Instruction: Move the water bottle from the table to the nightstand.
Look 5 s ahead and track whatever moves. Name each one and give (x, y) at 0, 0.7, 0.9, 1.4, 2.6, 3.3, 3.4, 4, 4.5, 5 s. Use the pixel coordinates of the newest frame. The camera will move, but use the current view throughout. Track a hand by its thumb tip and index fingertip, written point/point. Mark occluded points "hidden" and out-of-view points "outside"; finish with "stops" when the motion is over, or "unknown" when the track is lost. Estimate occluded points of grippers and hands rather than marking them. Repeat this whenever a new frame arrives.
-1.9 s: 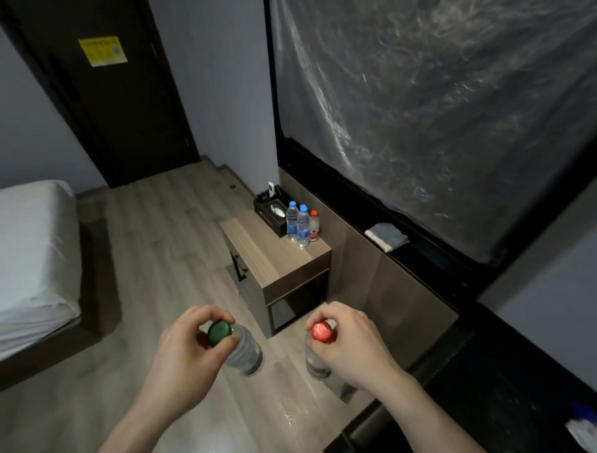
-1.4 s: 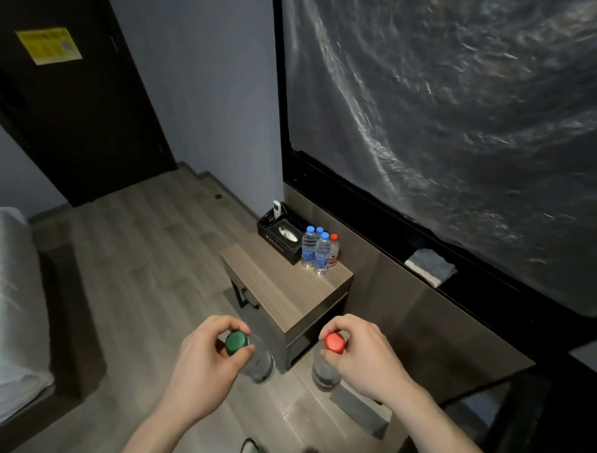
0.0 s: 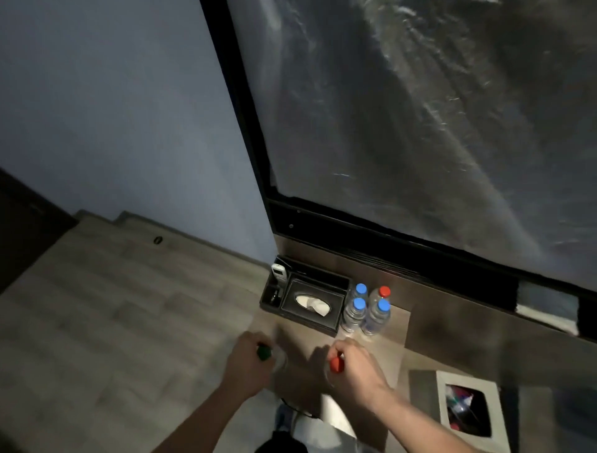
green-capped water bottle: (272, 356) (261, 313) (262, 310) (259, 314) stops
red-capped water bottle with red label: (334, 368) (283, 322) stops
left hand: (273, 360)/(271, 349) (258, 313)/(259, 304) (253, 312)/(260, 297) (235, 333)/(249, 312) outside unknown
right hand: (336, 370)/(334, 368) (275, 317)/(273, 312) (273, 319)/(268, 314) (278, 332)/(281, 305) outside unknown

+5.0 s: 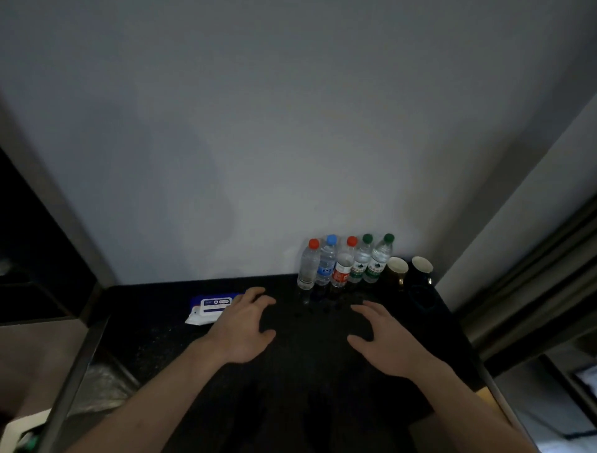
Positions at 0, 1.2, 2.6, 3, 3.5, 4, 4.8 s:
red-capped clear bottle without label: (309, 264) (315, 272) outside outside outside hidden hidden
blue-capped water bottle: (326, 261) (330, 267) outside outside outside outside outside
left hand: (275, 331)/(276, 298) (322, 268)/(321, 259) outside outside unknown
right hand: (347, 336)/(353, 304) (340, 265)/(334, 254) outside outside outside outside outside

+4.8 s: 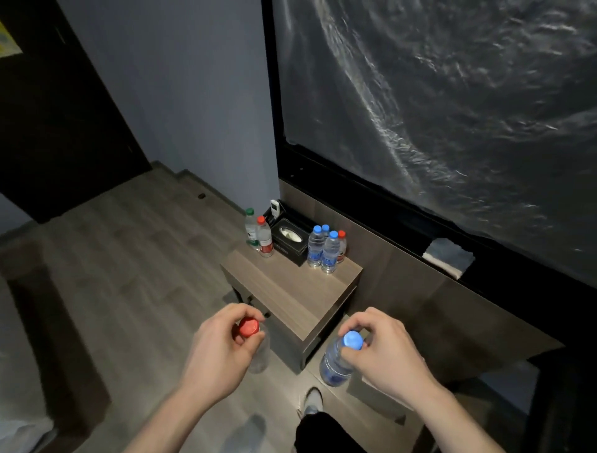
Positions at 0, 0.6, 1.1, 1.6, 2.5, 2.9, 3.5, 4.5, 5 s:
red-capped clear bottle without label: (256, 346) (253, 261) (271, 247) (278, 242) (275, 243) (279, 243) (276, 244) (276, 244) hidden
blue-capped water bottle: (340, 360) (310, 279) (317, 269) (299, 266) (287, 249) (288, 252) (289, 253) (289, 253) hidden
left hand: (261, 337)/(263, 325) (255, 252)/(255, 243) (267, 234)/(271, 230) (274, 229)/(277, 230) (262, 237)/(277, 226) (272, 230)/(279, 229) (260, 227)/(273, 223) (407, 402)/(446, 375) outside
right hand: (346, 353)/(342, 340) (308, 267)/(309, 259) (310, 250)/(312, 245) (295, 248)/(296, 243) (280, 235)/(279, 229) (281, 241)/(288, 233) (276, 232)/(293, 224) outside outside

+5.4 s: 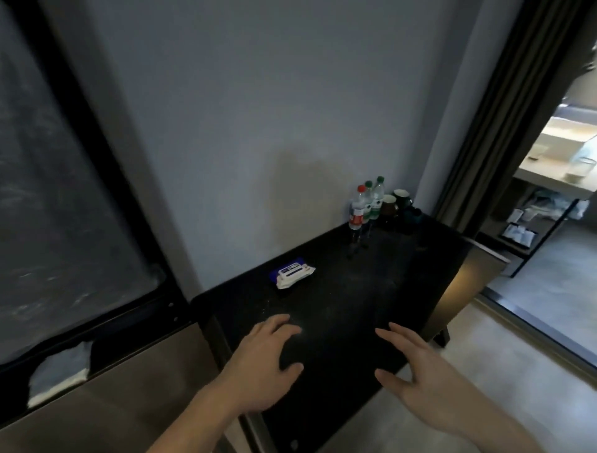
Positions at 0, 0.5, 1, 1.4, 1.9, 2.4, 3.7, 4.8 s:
red-capped water bottle with red label: (357, 208) (357, 208) (357, 208) (357, 208) (357, 208) (357, 208) (419, 238) (441, 442)
green-capped water bottle: (367, 202) (367, 202) (367, 202) (367, 202) (367, 202) (367, 202) (431, 224) (430, 368)
left hand: (304, 362)/(304, 321) (400, 301)/(385, 274) (399, 261)/(381, 241) (406, 229)/(392, 213) (397, 202)/(381, 190) (379, 198)/(363, 183) (429, 220)/(426, 208) (450, 424)/(446, 414)
right hand: (374, 369)/(375, 323) (478, 295)/(462, 266) (464, 247)/(448, 226) (452, 223)/(440, 207) (416, 196)/(403, 185) (380, 187)/(365, 176) (438, 210)/(436, 204) (443, 359)/(444, 359)

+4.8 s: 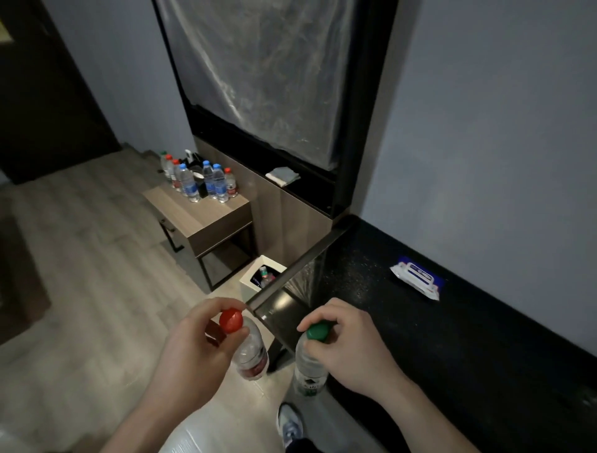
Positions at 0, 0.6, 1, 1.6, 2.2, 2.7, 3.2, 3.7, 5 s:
red-capped water bottle with red label: (246, 346) (196, 250) (147, 225) (134, 193) (176, 178) (198, 186) stops
green-capped water bottle: (312, 360) (248, 251) (195, 225) (178, 202) (198, 186) (206, 191) (209, 190) (210, 192) (210, 195)
left hand: (248, 331)/(247, 313) (191, 225)/(187, 209) (132, 199)/(130, 185) (121, 169)/(120, 158) (166, 159)/(168, 154) (186, 169)/(191, 166) (187, 169)/(197, 169) (174, 165)/(188, 160) (143, 160)/(163, 151)
right hand: (308, 345)/(302, 334) (234, 226)/(231, 218) (179, 199)/(173, 192) (159, 173)/(156, 165) (187, 166)/(183, 160) (193, 170)/(192, 165) (197, 169)/(195, 165) (196, 172)/(195, 168) (139, 183)/(168, 181)

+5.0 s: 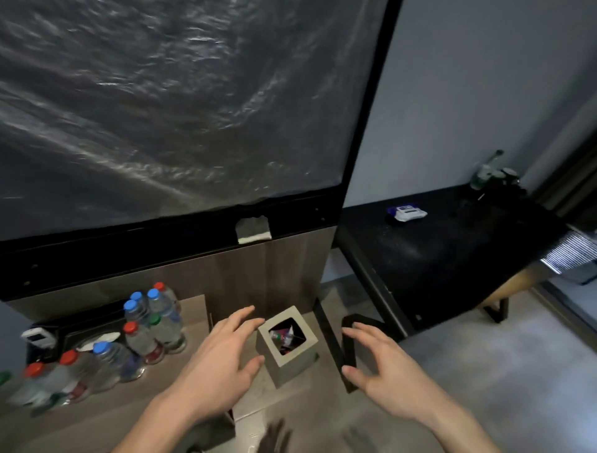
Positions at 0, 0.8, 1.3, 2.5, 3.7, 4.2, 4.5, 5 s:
green-capped water bottle: (486, 170) (486, 170) (486, 170) (486, 170) (486, 170) (487, 176) (489, 184) (510, 201)
brown mug with cream interior: (495, 180) (495, 180) (495, 180) (495, 180) (495, 180) (494, 178) (494, 177) (510, 186)
left hand: (265, 350)/(264, 309) (454, 299)/(446, 268) (550, 249)/(540, 226) (549, 195)/(534, 181) (514, 163)/(505, 148) (509, 166)/(507, 160) (510, 168)/(509, 164) (537, 183)/(538, 177)
right hand: (340, 364)/(342, 320) (546, 308)/(536, 274) outside/(593, 235) outside/(589, 186) (522, 179)/(514, 176) (501, 184)/(497, 185) (498, 180)/(497, 181) (521, 182)/(522, 185)

